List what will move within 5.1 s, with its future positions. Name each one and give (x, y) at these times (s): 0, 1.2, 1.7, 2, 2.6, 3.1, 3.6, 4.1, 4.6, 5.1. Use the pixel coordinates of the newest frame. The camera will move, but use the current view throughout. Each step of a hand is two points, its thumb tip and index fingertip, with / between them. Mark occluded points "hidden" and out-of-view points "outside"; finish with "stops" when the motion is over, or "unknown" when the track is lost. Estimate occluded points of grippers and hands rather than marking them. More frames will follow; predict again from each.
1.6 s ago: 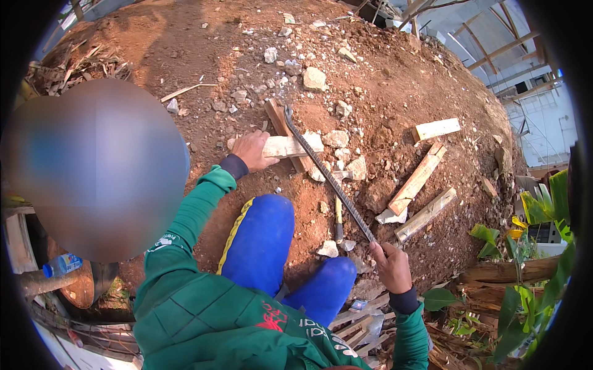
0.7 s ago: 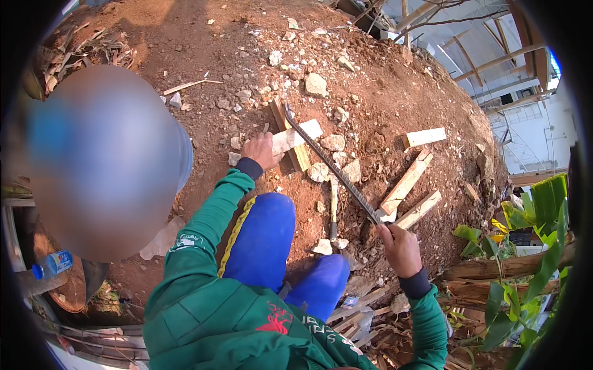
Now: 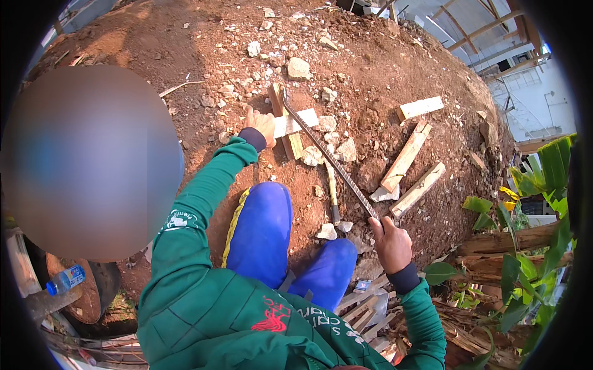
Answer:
steel rebar crowbar: (334, 163) (333, 170) (340, 172) (340, 169) (346, 168) (341, 166) (310, 173) (299, 170) stops
short flat wooden board: (285, 125) (292, 125) (293, 125) (293, 123) (285, 123) (278, 117) (270, 113) (266, 115) stops
thick reddish wooden block: (285, 122) (285, 122) (285, 122) (285, 122) (285, 122) (285, 122) (285, 122) (285, 122) (269, 119) (265, 121)
left hand: (270, 139)/(265, 123) (276, 140)/(271, 123) (278, 139)/(273, 123) (278, 138)/(273, 125) (269, 127)/(270, 116) (263, 129)/(256, 114) (260, 132)/(250, 114) (259, 133)/(245, 113) (269, 58)/(262, 62) (262, 64)/(256, 67)
right hand: (374, 221)/(384, 230) (368, 241)/(375, 226) (378, 241)/(384, 226) (382, 239)/(386, 224) (390, 236)/(391, 227) (390, 234)/(391, 223) (339, 253)/(345, 240) (327, 253)/(334, 241) (331, 257)/(337, 243) (338, 247)/(345, 239)

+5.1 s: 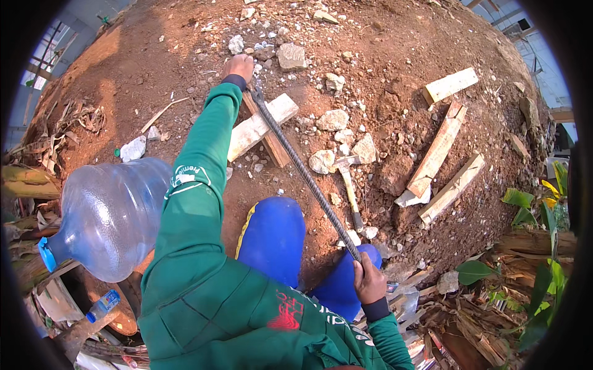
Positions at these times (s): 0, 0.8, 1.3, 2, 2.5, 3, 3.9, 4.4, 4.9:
steel rebar crowbar: (306, 176) (289, 179) (287, 180) (275, 205) (295, 190) (356, 257) (430, 264) (429, 250) (423, 249)
short flat wooden board: (258, 127) (258, 127) (258, 127) (258, 127) (258, 127) (231, 128) (334, 190) stops
thick reddish wooden block: (262, 128) (256, 131) (254, 131) (244, 141) (250, 132) (245, 129) (248, 120) (317, 77) (421, 44)
left hand: (250, 59)/(247, 63) (233, 62)/(233, 69) (224, 72)/(225, 77) (208, 96)/(209, 103) (207, 95)/(216, 99) (242, 147)/(226, 131) (269, 121)/(244, 130) (332, 105)/(319, 94) (434, 153)/(415, 127)
right hand: (355, 266)/(363, 256) (346, 258)/(354, 257) (342, 259)/(353, 264) (347, 250)/(348, 246) (356, 259)/(360, 260) (343, 317)/(344, 321) (376, 312)/(368, 321) (381, 290)/(375, 294) (375, 290)/(368, 294)

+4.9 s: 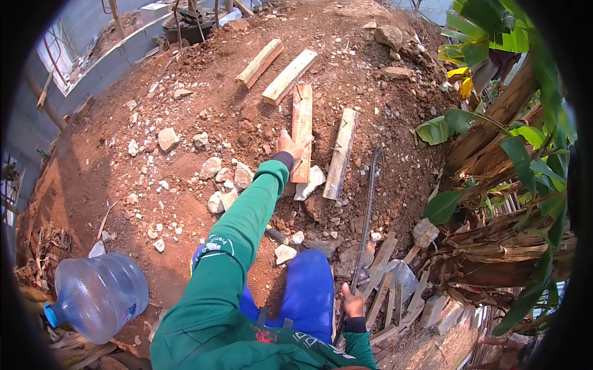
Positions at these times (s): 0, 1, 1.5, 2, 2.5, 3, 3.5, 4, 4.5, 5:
steel rebar crowbar: (367, 222) (382, 197) (376, 195) (365, 201) (367, 219) (370, 209) (363, 183) (221, 189) (188, 206) (175, 192)
short flat wooden board: (240, 220) (240, 220) (238, 213) (169, 221) (176, 253) (159, 234) (153, 198) (151, 200) (142, 197) (139, 197)
long wooden plank with nails: (301, 132) (163, 207) (157, 209) stops
left hand: (310, 139)/(284, 131) (170, 206)/(161, 205) (259, 218)/(227, 208) (165, 206)/(148, 196) (188, 258)/(173, 247) (173, 239)/(157, 232) (168, 201)/(148, 190) (161, 208)/(147, 201) (155, 204)/(142, 198) (152, 200)/(139, 195)
right hand: (344, 284)/(342, 291) (373, 231)/(375, 247) (358, 239)/(360, 249) (345, 251)/(348, 256) (353, 252)/(353, 256) (361, 255)/(358, 270) (359, 267)/(355, 284) (299, 274)/(315, 289) (257, 240)/(287, 243) (229, 207)/(261, 214)

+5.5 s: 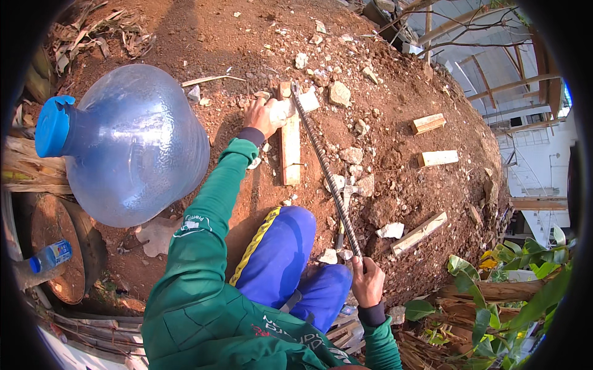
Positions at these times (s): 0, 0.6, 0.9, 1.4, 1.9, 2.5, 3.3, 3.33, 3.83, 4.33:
steel rebar crowbar: (329, 178) (299, 189) (293, 177) (273, 188) (261, 195) (273, 187) (364, 179) (366, 177) (329, 177) (292, 177)
short flat wooden board: (289, 108) (281, 111) (281, 111) (281, 111) (281, 111) (281, 111) (279, 109) (280, 107) (257, 120) (257, 120)
long wooden plank with nails: (290, 134) (287, 134) (273, 138) (275, 138) (275, 134) (268, 141) (284, 132) (284, 132) (284, 132) (273, 140)
left hand: (278, 117)/(271, 100) (306, 74)/(298, 81) (273, 73)/(267, 72) (269, 75)/(265, 75) (268, 71)/(263, 72) (258, 69)/(256, 70) (274, 114)/(265, 120) (274, 111)/(265, 120) (271, 70)/(268, 71) (283, 74)/(280, 74)
right hand: (355, 259)/(361, 270) (318, 282)/(324, 291) (332, 258)/(339, 267) (319, 265)/(324, 268) (311, 268)/(315, 267) (321, 266)/(323, 259) (392, 242)/(402, 252) (398, 237)/(407, 250) (362, 262)/(368, 276) (334, 265)/(342, 275)

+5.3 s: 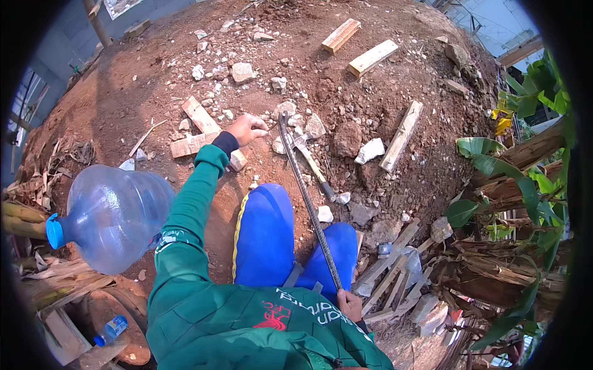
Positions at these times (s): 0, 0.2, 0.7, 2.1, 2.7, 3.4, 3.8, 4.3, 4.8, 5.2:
steel rebar crowbar: (310, 211) (331, 220) (342, 222) (334, 227) (334, 225) (331, 219) (303, 201) (281, 172) (277, 155) (272, 153)
short flat wooden board: (196, 144) (196, 144) (196, 144) (196, 144) (196, 144) (192, 192) (216, 148) (236, 130) (228, 132) (223, 128)
long wooden plank with nails: (213, 132) (213, 132) (213, 132) (230, 133) (238, 155) (215, 144) stops
left hand: (263, 130)/(264, 129) (297, 139)/(296, 136) (314, 143)/(313, 141) (228, 120)/(225, 121) (249, 133)/(210, 135) (208, 200)/(181, 200) (218, 170)/(198, 155) (237, 148)/(224, 131) (232, 148)/(218, 132) (226, 146)/(213, 130)
right hand: (340, 288)/(341, 300) (342, 302)/(339, 315) (347, 301)/(342, 315) (348, 297)/(341, 311) (347, 297)/(341, 310) (346, 299)/(340, 308) (340, 287)/(341, 300) (341, 238)/(355, 251) (347, 208)/(372, 221) (341, 205)/(365, 218)

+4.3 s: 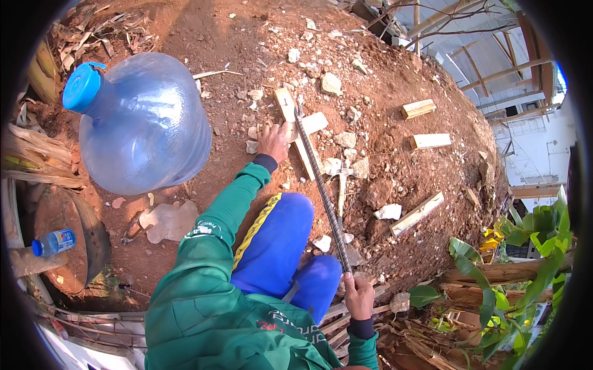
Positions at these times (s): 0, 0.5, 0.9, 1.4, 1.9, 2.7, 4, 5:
steel rebar crowbar: (323, 192) (333, 178) (330, 173) (304, 175) (300, 179) (286, 183) (277, 184) (319, 173)
short flat wooden board: (296, 130) (290, 127) (290, 121) (285, 125) (285, 125) (285, 125) (285, 125) (283, 121)
long wooden plank with nails: (298, 134) (298, 134) (298, 134) (298, 134) (294, 132) (295, 130) (282, 135) (286, 133)
left hand: (286, 146)/(286, 124) (282, 143)/(280, 121) (277, 138)/(276, 115) (260, 98)/(257, 94) (270, 81)/(271, 79) (269, 80)/(269, 75) (260, 80)/(260, 77) (269, 135)/(259, 123)
right hand: (347, 273)/(349, 289) (371, 252)/(381, 271) (367, 247)/(377, 266) (335, 253)/(340, 267) (345, 249)/(350, 263) (324, 251)/(330, 262) (322, 249)/(327, 256) (362, 240)/(362, 255)

